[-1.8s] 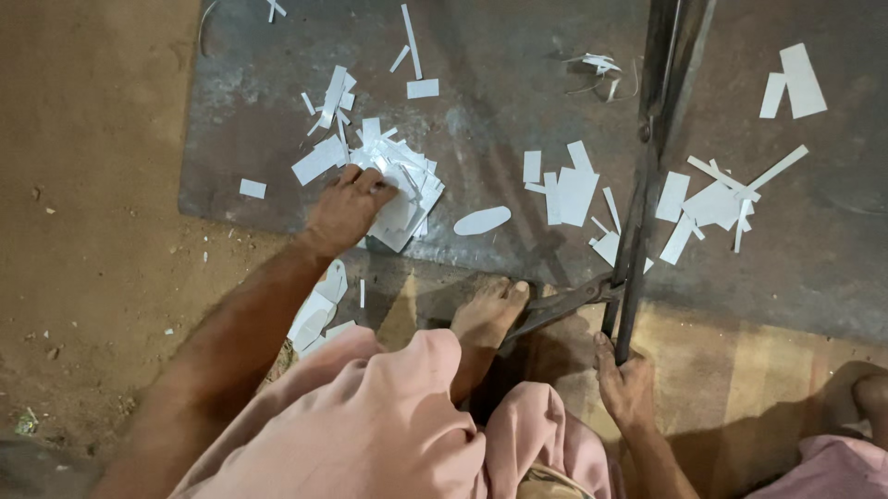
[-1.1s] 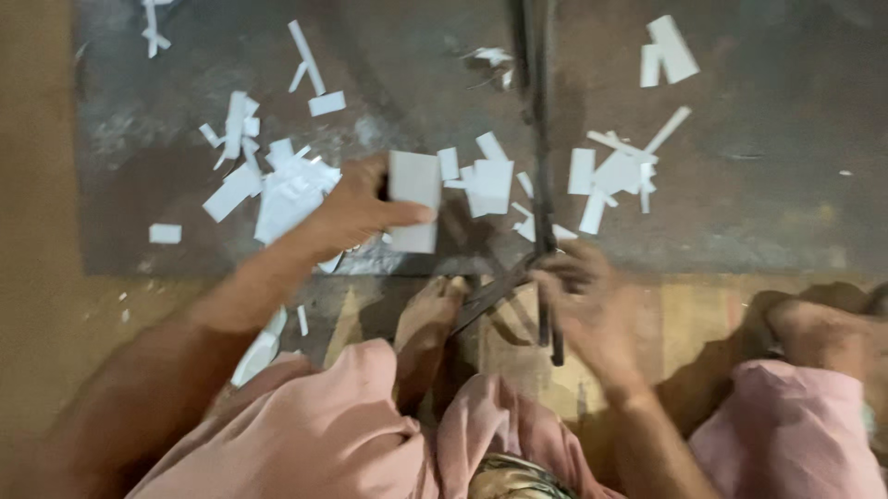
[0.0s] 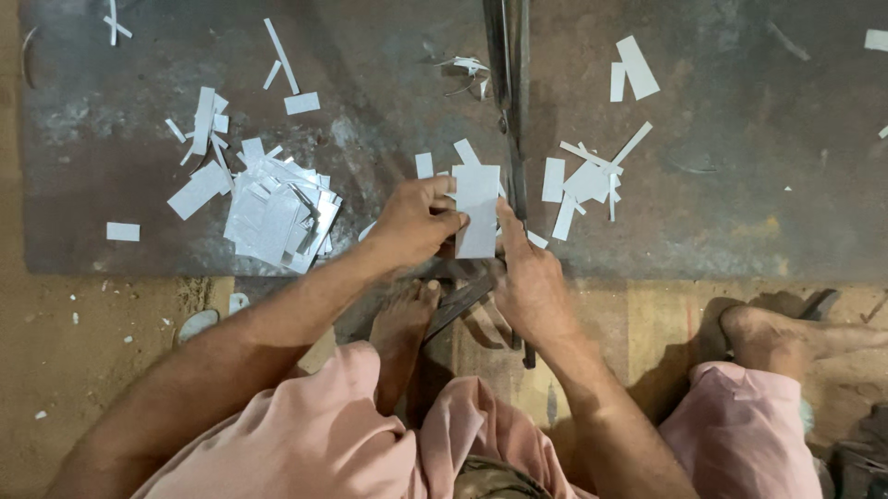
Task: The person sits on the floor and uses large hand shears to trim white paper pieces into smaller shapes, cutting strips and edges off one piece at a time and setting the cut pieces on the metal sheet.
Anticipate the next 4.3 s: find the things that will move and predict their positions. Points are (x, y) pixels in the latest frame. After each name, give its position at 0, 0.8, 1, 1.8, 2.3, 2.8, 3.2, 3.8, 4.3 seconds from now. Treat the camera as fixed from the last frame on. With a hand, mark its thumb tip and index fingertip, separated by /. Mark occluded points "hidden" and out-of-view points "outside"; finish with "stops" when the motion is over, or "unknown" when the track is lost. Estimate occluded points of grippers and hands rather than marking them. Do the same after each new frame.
white sheet piece: (476, 211) (478, 20) (482, 36) (481, 32) (479, 37) (480, 37) (484, 40) (488, 40) (498, 91)
left hand: (466, 217)/(472, 189) (471, 32)/(477, 18) (473, 49)/(481, 32) (475, 42)/(483, 30) (472, 51)/(478, 39) (476, 50)/(480, 28) (477, 51)/(483, 29) (489, 37)/(490, 31) (497, 91)/(503, 85)
right hand: (502, 270)/(507, 197) (529, 356)/(542, 381) (531, 358)/(544, 389) (531, 335)/(534, 356) (526, 325)/(539, 315) (517, 318)/(528, 317) (516, 312)/(518, 309) (518, 308)/(532, 312) (532, 342)/(537, 323)

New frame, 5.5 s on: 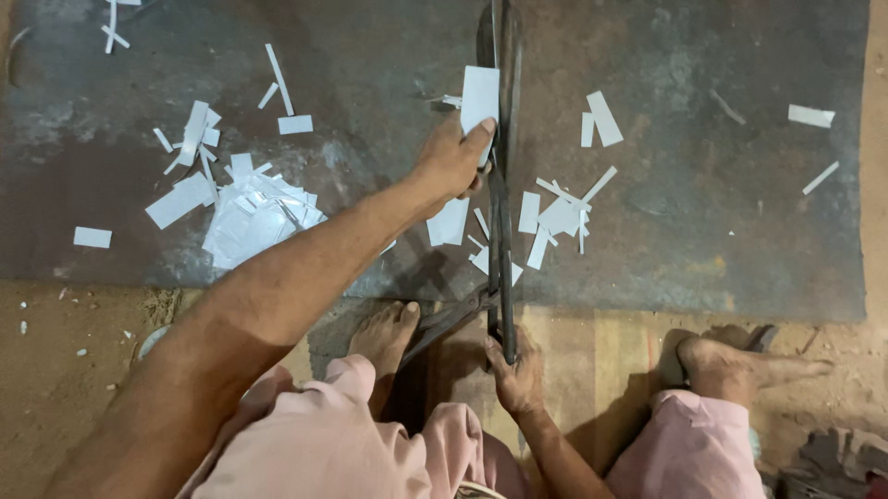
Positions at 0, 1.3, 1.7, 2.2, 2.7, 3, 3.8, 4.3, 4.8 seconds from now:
white sheet piece: (480, 114) (472, 131) (463, 114) (463, 88) (456, 79) (455, 77) (463, 97) (480, 82) (483, 79)
left hand: (489, 124)/(487, 134) (476, 148)/(474, 154) (461, 134)/(457, 133) (452, 97)/(434, 83) (456, 88)/(462, 97) (451, 83)/(458, 89) (459, 99)/(462, 110) (476, 82)/(477, 84) (482, 77)/(481, 75)
right hand: (488, 340)/(495, 331) (491, 359)/(508, 330) (492, 358)/(507, 331) (487, 354)/(500, 333) (489, 350)/(500, 331) (492, 344)/(503, 336) (496, 364)/(508, 344) (495, 365)/(507, 337) (485, 349)/(493, 342)

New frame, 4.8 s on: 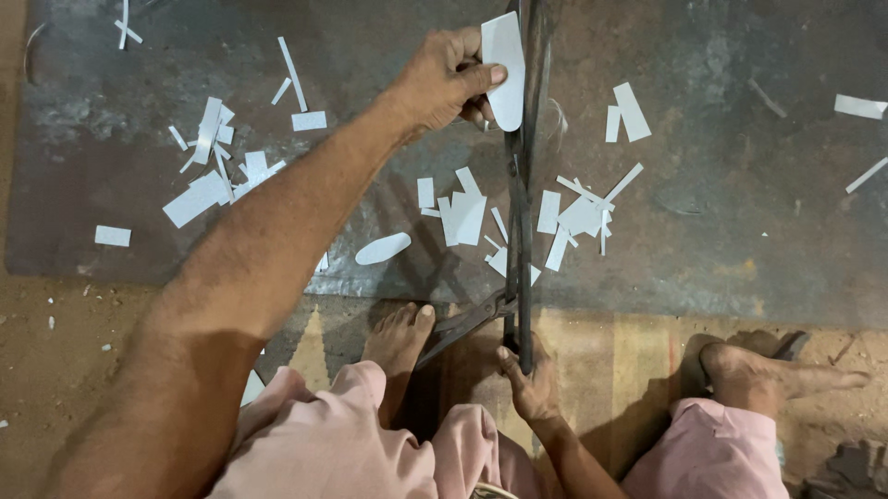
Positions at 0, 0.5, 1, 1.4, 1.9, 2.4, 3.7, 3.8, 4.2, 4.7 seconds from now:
white sheet piece: (504, 71) (506, 70) (506, 123) (505, 119) (501, 116) (501, 154) (478, 102) (479, 100) (476, 91) (478, 111)
left hand: (503, 69)/(501, 67) (505, 63)/(511, 68) (507, 117)/(502, 133) (508, 111)/(506, 122) (504, 110)/(507, 114) (505, 148)/(502, 155) (481, 104)/(490, 86) (481, 106)/(480, 83) (480, 86)/(487, 104) (483, 107)/(489, 116)
right hand: (499, 349)/(508, 341) (501, 345)/(510, 339) (515, 376)/(523, 362) (508, 366)/(523, 341) (499, 349)/(509, 337) (519, 383)/(527, 349) (507, 362)/(516, 333) (502, 360)/(512, 336) (508, 351)/(512, 351) (518, 374)/(518, 398)

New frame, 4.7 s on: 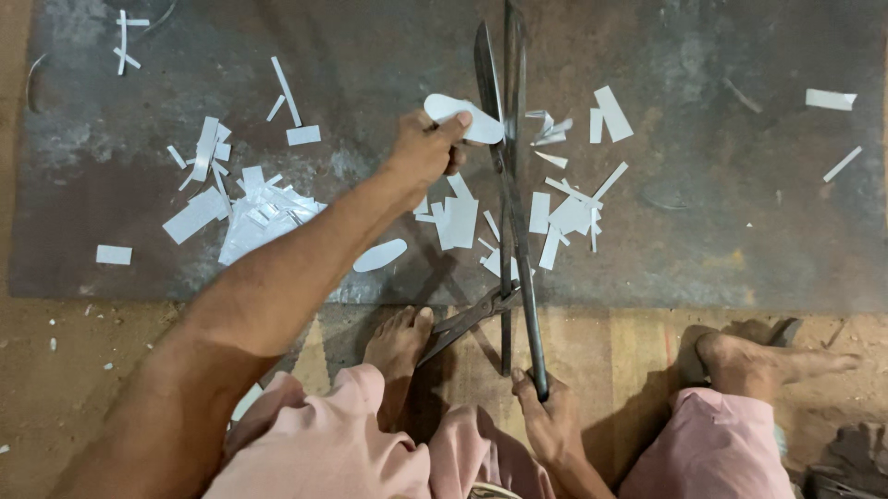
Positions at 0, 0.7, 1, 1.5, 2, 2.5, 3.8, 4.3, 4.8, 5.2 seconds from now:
large iron hand shears: (512, 180) (507, 177) (518, 175) (511, 167) (505, 159) (510, 161) (509, 186) stops
white sheet piece: (463, 119) (395, 228) (392, 259) stops
white sheet piece: hidden hidden hidden (286, 259) (294, 252) (302, 249) (361, 132) (444, 149) (496, 226) (481, 234)
left hand: (468, 115)/(475, 124) (401, 223)/(401, 206) (391, 254)/(394, 247) (270, 239)/(246, 222) (273, 241)/(268, 209) (275, 238)/(276, 216) (348, 153)/(343, 124) (465, 132)/(465, 118) (484, 208)/(483, 189) (475, 221)/(492, 176)
right hand: (517, 374)/(518, 398) (499, 342)/(507, 362) (504, 340)/(514, 366) (501, 333)/(507, 360) (497, 330)/(508, 351) (500, 329)/(501, 350) outside outside/(879, 488) (506, 268)/(504, 249) (489, 295)/(496, 254)

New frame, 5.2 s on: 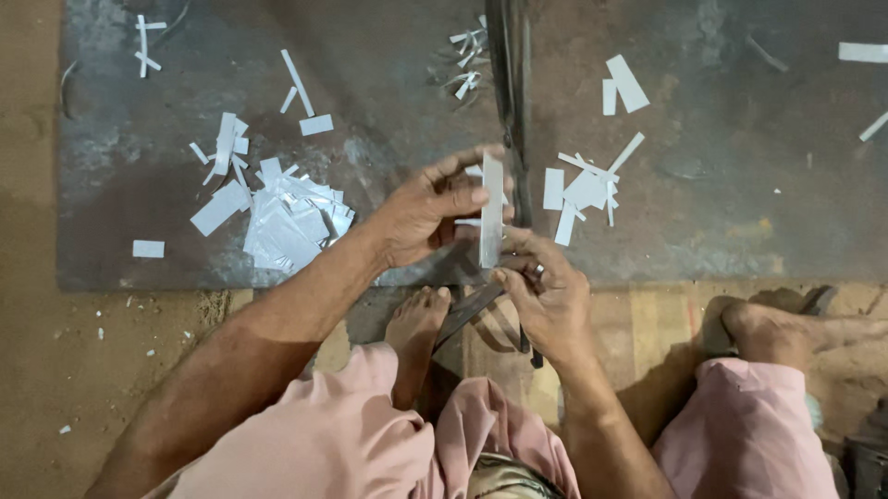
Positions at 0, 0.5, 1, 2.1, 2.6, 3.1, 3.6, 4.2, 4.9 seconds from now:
white sheet piece: (491, 211) (501, 219) (496, 195) (457, 53) (485, 69) (484, 70) (485, 67) (487, 63) (491, 77)
left hand: (485, 196)/(500, 152) (489, 209)/(503, 164) (482, 203)/(488, 171) (452, 64)/(450, 40) (478, 82)/(475, 54) (477, 83)/(475, 57) (479, 82)/(476, 54) (482, 77)/(477, 42) (490, 65)/(494, 63)
right hand: (502, 271)/(507, 230) (516, 258)/(517, 241) (500, 252)/(523, 205) (542, 372)/(555, 394) (544, 377)/(555, 407) (543, 375)/(550, 406) (533, 351)/(542, 337) (516, 330)/(527, 313) (524, 336)/(532, 323)

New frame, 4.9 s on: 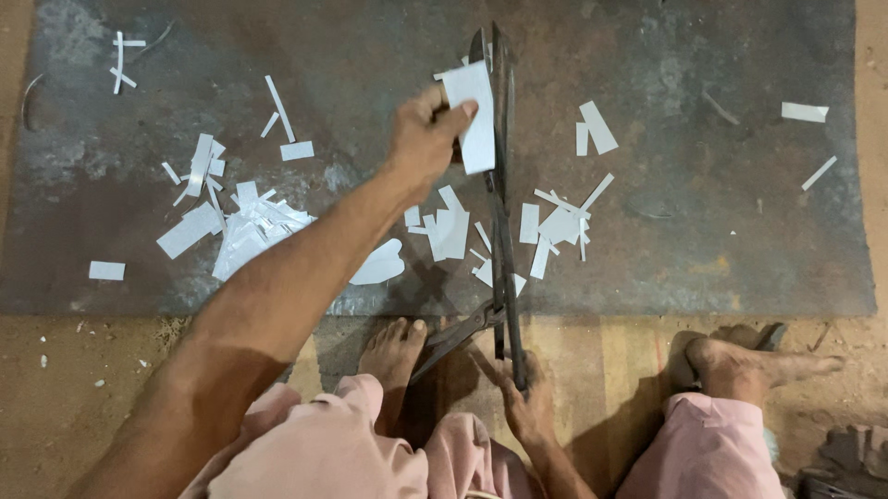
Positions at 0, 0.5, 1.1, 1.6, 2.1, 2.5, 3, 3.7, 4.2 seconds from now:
white sheet piece: (472, 116) (476, 147) (475, 144) (474, 140) (475, 169) (473, 167) (469, 153) (459, 129) (463, 102)
left hand: (471, 106)/(475, 104) (480, 133)/(482, 133) (480, 131)/(483, 128) (476, 140)/(479, 153) (481, 170)/(483, 189) (481, 172)/(480, 187) (473, 159)/(469, 168) (459, 139)/(441, 133) (463, 108)/(439, 87)

